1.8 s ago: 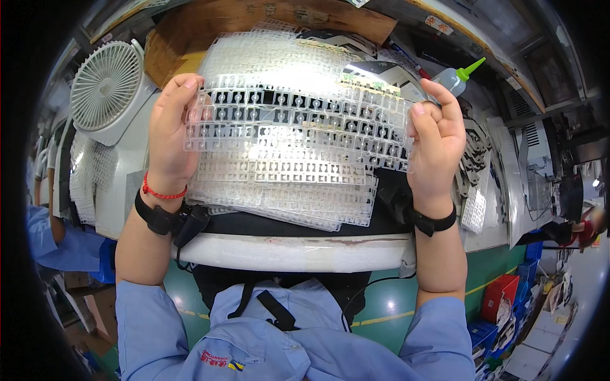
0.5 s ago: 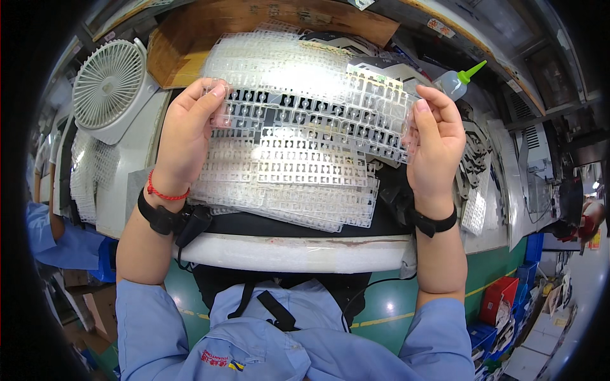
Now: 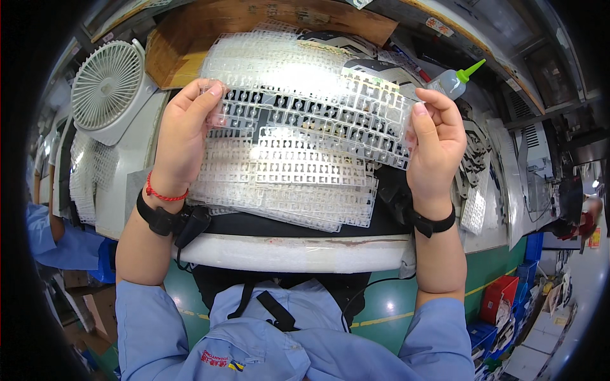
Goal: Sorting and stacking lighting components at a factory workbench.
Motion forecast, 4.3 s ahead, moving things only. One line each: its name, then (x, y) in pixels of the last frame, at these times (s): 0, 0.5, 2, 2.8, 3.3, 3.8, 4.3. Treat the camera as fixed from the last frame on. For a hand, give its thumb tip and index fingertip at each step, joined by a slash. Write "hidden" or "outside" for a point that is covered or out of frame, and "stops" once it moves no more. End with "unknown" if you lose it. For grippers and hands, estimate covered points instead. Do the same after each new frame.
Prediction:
clear perforated keyboard sheet with black tail: (311, 111) (309, 112) (296, 98) (297, 91) (308, 90) (308, 90) (309, 83)
right hand: (416, 107)/(415, 91) (413, 113)/(417, 96) (392, 129)/(400, 130) (403, 127)/(415, 108) (407, 124)/(427, 87) stops

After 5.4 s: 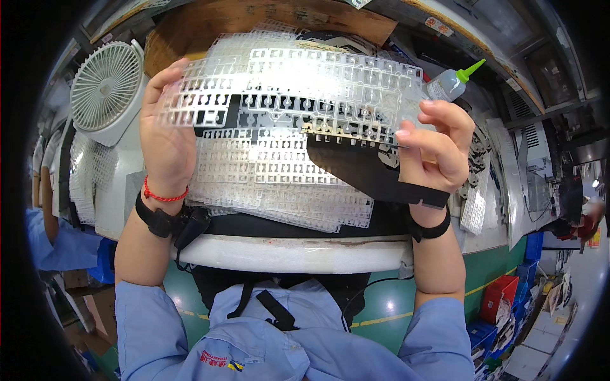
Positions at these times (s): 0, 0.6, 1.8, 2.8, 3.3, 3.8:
clear perforated keyboard sheet with black tail: (295, 91) (301, 103) (407, 97) stops
left hand: (168, 85)/(180, 68) (186, 83)/(199, 81) (261, 148)/(261, 129) (255, 128)/(250, 135) stops
right hand: (395, 129)/(399, 133) (406, 119)/(423, 86) (493, 105)/(502, 101) (363, 127)/(359, 112) (363, 126)/(361, 110) (359, 137)/(354, 112)

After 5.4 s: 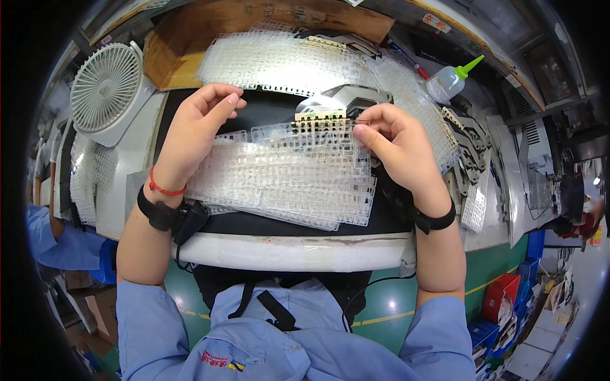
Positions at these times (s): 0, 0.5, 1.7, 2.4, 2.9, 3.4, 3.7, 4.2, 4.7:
clear perforated keyboard sheet with black tail: (284, 152) (306, 119) (318, 101) (286, 53) stops
clear perforated keyboard sheet with black tail: hidden (285, 161) (285, 161) (285, 161) (285, 155) (305, 111) (306, 111) (306, 111) (308, 102)
left hand: (234, 97)/(242, 94) (218, 86)/(233, 92) (225, 88)/(237, 94) (206, 76)/(206, 65) (217, 86)/(226, 79) (222, 91)/(229, 95) (222, 89)/(230, 93) (220, 87)/(229, 93) (216, 83)/(230, 88)
right hand: (356, 133)/(356, 126) (396, 98)/(394, 100) (422, 97)/(412, 108) (367, 119)/(367, 109) (357, 132)/(366, 127) (393, 100)/(395, 95) (397, 99)/(398, 93) (398, 100)/(399, 94) (404, 96)/(404, 91)

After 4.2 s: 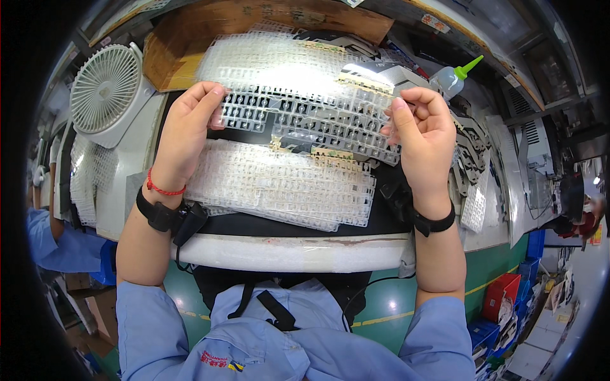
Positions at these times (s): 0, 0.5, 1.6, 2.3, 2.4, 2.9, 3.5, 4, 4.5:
clear perforated keyboard sheet with black tail: (305, 112) (307, 104) (286, 68) stops
clear perforated keyboard sheet with black tail: (284, 173) (284, 173) (284, 173) (287, 153) (287, 152) (288, 150) (289, 150) (349, 120) (405, 109)
left hand: (219, 88)/(228, 94) (216, 84)/(230, 89) (271, 195)/(281, 144) (255, 136)/(257, 133) (254, 133)/(259, 129) (254, 128)/(258, 128) (255, 130)/(259, 131) (262, 156)/(266, 108) (259, 153)/(261, 136)
right hand: (397, 101)/(398, 95) (403, 97)/(403, 92) (392, 98)/(396, 87) (357, 134)/(354, 122) (358, 131)/(354, 120) (363, 120)/(364, 129) (366, 115)/(364, 129) (438, 92)/(433, 94) (500, 112)/(500, 108)

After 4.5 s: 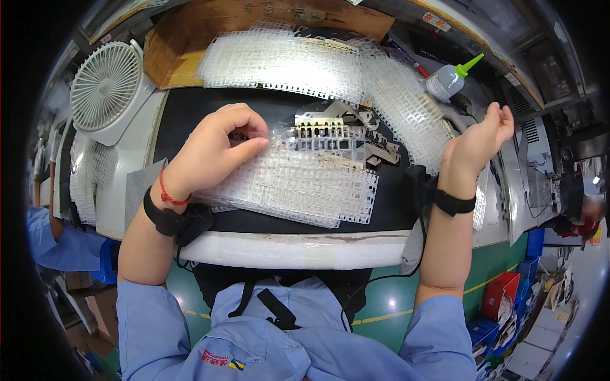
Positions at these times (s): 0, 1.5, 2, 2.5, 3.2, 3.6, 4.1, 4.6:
clear perforated keyboard sheet with black tail: (286, 154) (404, 103) (404, 103) (404, 103) (404, 103) (404, 103) hidden hidden
clear perforated keyboard sheet with black tail: hidden (290, 178) (287, 159) (289, 154) (295, 152) (295, 152) (357, 98) (401, 93)
left hand: (260, 150)/(263, 133) (269, 179)/(275, 138) (260, 150)/(254, 139) (259, 145)/(262, 124) (261, 149)/(262, 125) unknown
right hand: (501, 110)/(500, 107) (472, 89)/(482, 85) (360, 161)/(371, 140) (361, 150)/(364, 134) (369, 117)/(370, 128) (369, 117)/(369, 126) (437, 89)/(434, 86) (460, 87)/(461, 78)

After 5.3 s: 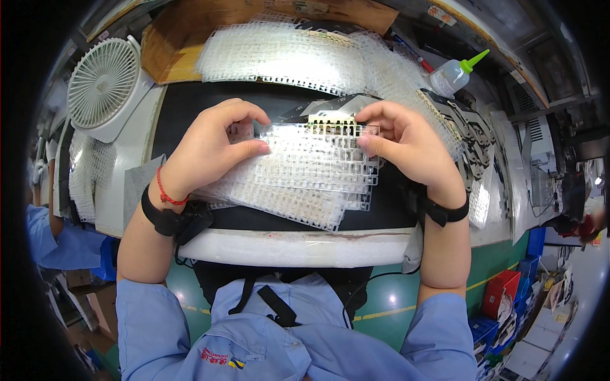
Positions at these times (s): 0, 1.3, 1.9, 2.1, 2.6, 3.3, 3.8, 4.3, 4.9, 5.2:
clear perforated keyboard sheet with black tail: (294, 154) (299, 60) (288, 57) stops
clear perforated keyboard sheet with black tail: hidden (289, 162) (292, 156) (294, 154) (296, 153) (320, 137) (419, 101) (407, 82) stops
clear perforated keyboard sheet with black tail: hidden hidden hidden hidden hidden (292, 173) (291, 158) (299, 153) stops
right hand: (362, 139)/(358, 124) (385, 70)/(394, 51) (367, 130)/(368, 126) (369, 134)/(367, 124) (371, 124)/(368, 120) (392, 103)/(388, 102) (478, 87)/(484, 86) (379, 112)/(373, 103) (372, 126)/(366, 108) (376, 122)/(371, 105)

